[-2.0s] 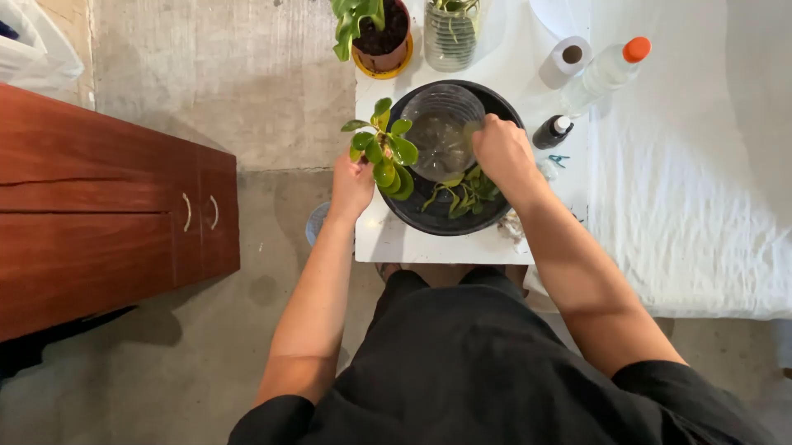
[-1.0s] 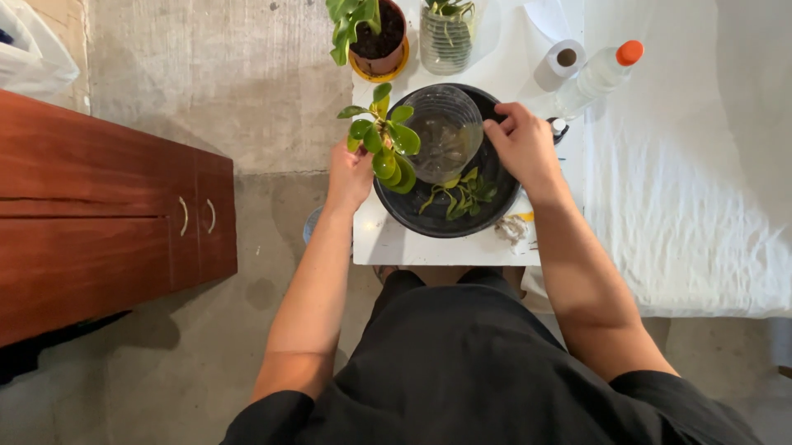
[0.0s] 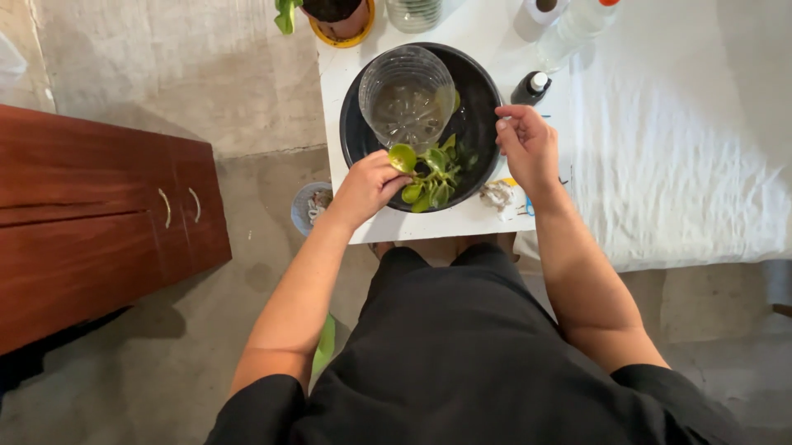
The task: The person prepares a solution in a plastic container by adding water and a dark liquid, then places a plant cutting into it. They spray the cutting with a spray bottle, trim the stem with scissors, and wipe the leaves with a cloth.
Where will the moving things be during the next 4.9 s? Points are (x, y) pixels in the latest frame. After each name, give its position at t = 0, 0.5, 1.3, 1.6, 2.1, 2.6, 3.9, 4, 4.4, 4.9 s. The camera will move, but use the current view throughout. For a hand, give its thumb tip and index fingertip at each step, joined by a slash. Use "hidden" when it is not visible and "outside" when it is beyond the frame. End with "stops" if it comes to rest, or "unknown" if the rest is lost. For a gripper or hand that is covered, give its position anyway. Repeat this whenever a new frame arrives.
leafy green plant cutting: (423, 176) (421, 176) (428, 174) (431, 168) (436, 166) (429, 169) (421, 176) stops
clear plastic water bottle: (577, 30) (577, 30) (577, 30) (577, 30) (585, 18) (640, 35) (471, 128) (472, 127) (479, 129) (483, 125)
orange bottle cap: (609, 2) (609, 2) (609, 2) (609, 2) outside (693, 2) (437, 100) (440, 100) (443, 113) (442, 103)
left hand: (414, 176)/(411, 181) (405, 179)/(401, 186) (405, 182)/(401, 182) (398, 181)/(408, 180) (401, 178)/(413, 172) (395, 175)/(400, 166) (463, 88)/(407, 113) (468, 109)/(406, 113) (437, 121)/(455, 88) (462, 107)/(433, 91)
right hand: (504, 123)/(498, 112) (469, 157)/(460, 153) (464, 152)/(462, 143) (572, 53)/(615, 37) (556, 30)/(599, 10) (609, 40)/(675, 20) (471, 164)/(482, 98) (473, 163)/(483, 98) (468, 167)/(488, 95) (467, 163)/(490, 91)

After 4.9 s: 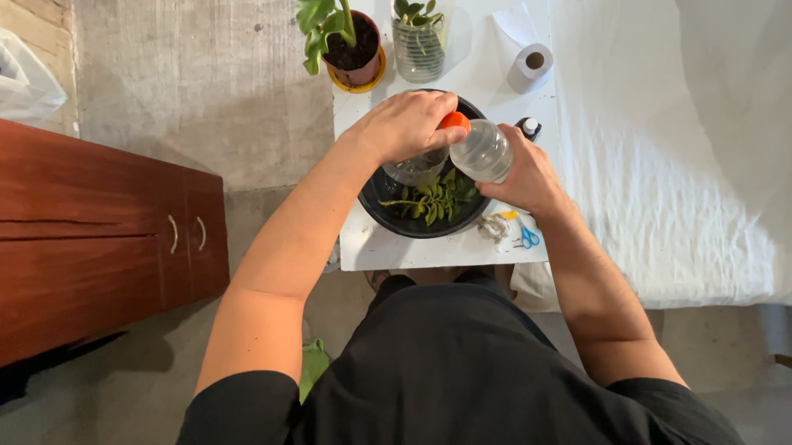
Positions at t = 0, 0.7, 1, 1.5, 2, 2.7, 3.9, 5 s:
clear plastic water bottle: (485, 153) (485, 152) (485, 151) (493, 150) (498, 149) (501, 150) stops
orange bottle cap: (454, 122) (386, 122) (382, 139) (379, 156) (382, 153) (382, 148) stops
left hand: (468, 134)/(443, 122) (397, 125)/(385, 134) (395, 144)/(388, 147) (386, 164)/(385, 158) (389, 161)/(388, 154) (389, 156)/(387, 147) stops
right hand: (471, 188)/(491, 126) (483, 184)/(496, 133) (485, 186)/(497, 132) (488, 186)/(505, 132) (497, 184)/(511, 131) (500, 185)/(515, 131) stops

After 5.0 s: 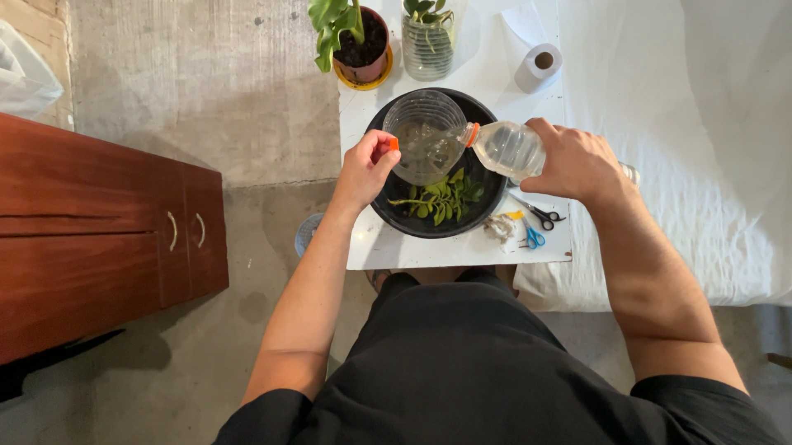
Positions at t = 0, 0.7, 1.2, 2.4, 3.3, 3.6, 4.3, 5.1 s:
clear plastic water bottle: (519, 151) (519, 151) (518, 151) (504, 153) (492, 140) (489, 144) (484, 155) (608, 65)
orange bottle cap: (394, 145) (395, 142) (393, 141) (410, 124) (450, 112) (445, 120) (439, 132) (610, 24)
left hand: (399, 152)/(397, 145) (400, 150)/(398, 142) (399, 150)/(398, 142) (419, 134)/(412, 120) (464, 111)/(432, 127) (450, 137)/(455, 106) (444, 149)/(444, 123) (432, 176)/(431, 165)
right hand: (517, 187)/(530, 130) (516, 185)/(531, 131) (513, 185)/(531, 131) (501, 188)/(520, 135) (498, 175)/(510, 112) (484, 181)/(507, 118) (482, 191)/(497, 130) (579, 97)/(628, 40)

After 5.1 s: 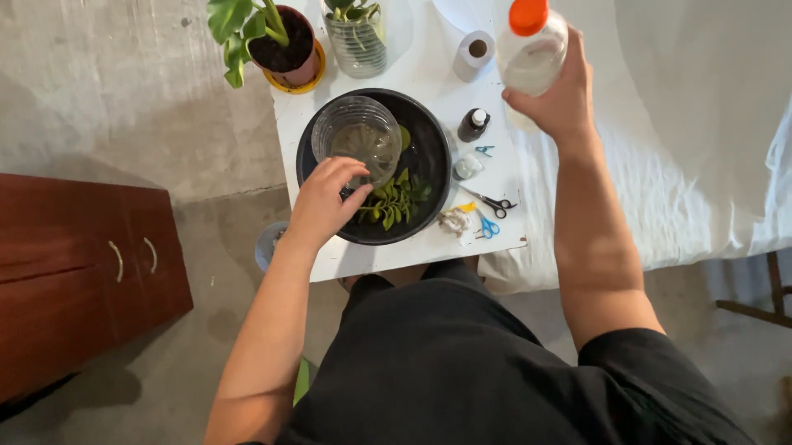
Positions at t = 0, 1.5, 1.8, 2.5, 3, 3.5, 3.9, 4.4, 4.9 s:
clear plastic water bottle: (531, 57) (493, 85) stops
orange bottle cap: (528, 15) (517, 53) stops
small dark bottle: (473, 126) (483, 126) (511, 121) (397, 145) (394, 161) (401, 151) (406, 143) (402, 144) (401, 139)
small white bottle cap: (479, 117) (487, 120) (516, 115) (386, 135) (385, 153) (398, 143) (409, 135) (391, 136) (389, 127)
left hand: (369, 187)/(368, 175) (364, 164)/(364, 160) (359, 155)/(360, 151) (386, 146)/(384, 119) (399, 166)/(372, 149) (404, 132)/(370, 147) (394, 152)/(406, 145) (387, 154)/(407, 128) (387, 142)/(390, 116)
right hand: (507, 92)/(547, 31) (468, 134)/(490, 118) (493, 127)/(520, 107) (378, 170)/(389, 116) (379, 191)/(386, 157) (381, 177)/(396, 145) (387, 168)/(396, 130) (381, 167)/(392, 128) (378, 164)/(390, 118)

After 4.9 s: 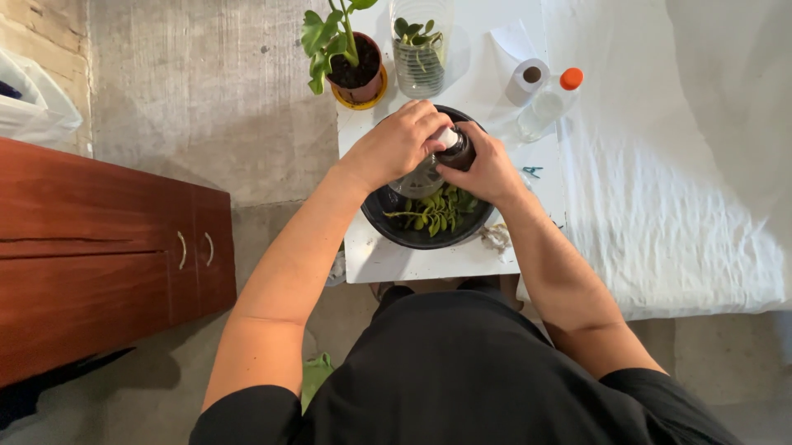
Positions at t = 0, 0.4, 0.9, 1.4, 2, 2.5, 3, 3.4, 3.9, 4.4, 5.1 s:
small white bottle cap: (447, 137) (445, 132) (423, 119) (386, 152) stops
left hand: (445, 148)/(450, 125) (447, 130)/(423, 133) (427, 120)/(422, 127) (389, 159)/(384, 148) stops
right hand: (434, 170)/(449, 128) (435, 166)/(445, 125) (439, 165)/(450, 123) (448, 159)/(449, 118) stops

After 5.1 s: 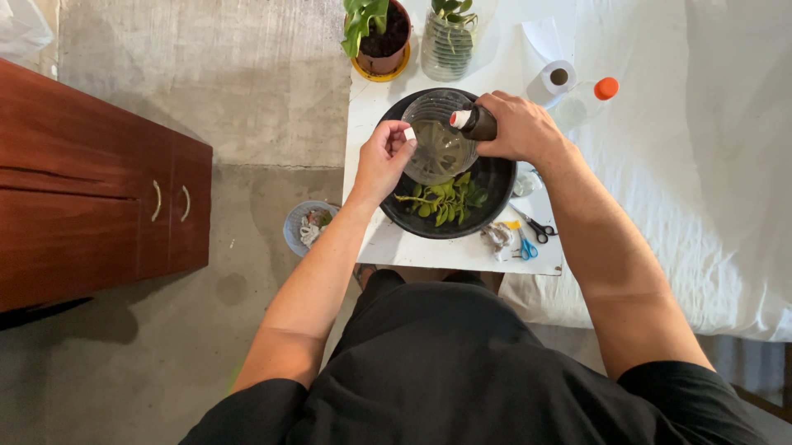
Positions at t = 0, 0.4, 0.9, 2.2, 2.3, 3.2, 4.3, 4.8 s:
small dark bottle: (479, 124) (481, 114) (490, 118) (476, 140) (478, 141) (478, 147) (554, 149) (544, 155)
small white bottle cap: (410, 133) (408, 134) (439, 103) (473, 128) (482, 127) (467, 134) (564, 144) (552, 152)
left hand: (412, 142)/(407, 128) (410, 142)/(406, 128) (441, 110)/(445, 93) (461, 134)/(484, 127) (462, 138)/(490, 131) (476, 141)/(465, 128) (452, 165)/(454, 156) (435, 154)/(436, 148)
right hand: (478, 151)/(477, 112) (471, 141)/(474, 99) (470, 140)/(484, 103) (457, 156)/(485, 120) (458, 155)/(486, 121) (454, 162)/(484, 125) (538, 159)/(564, 143) (534, 169)/(566, 150)

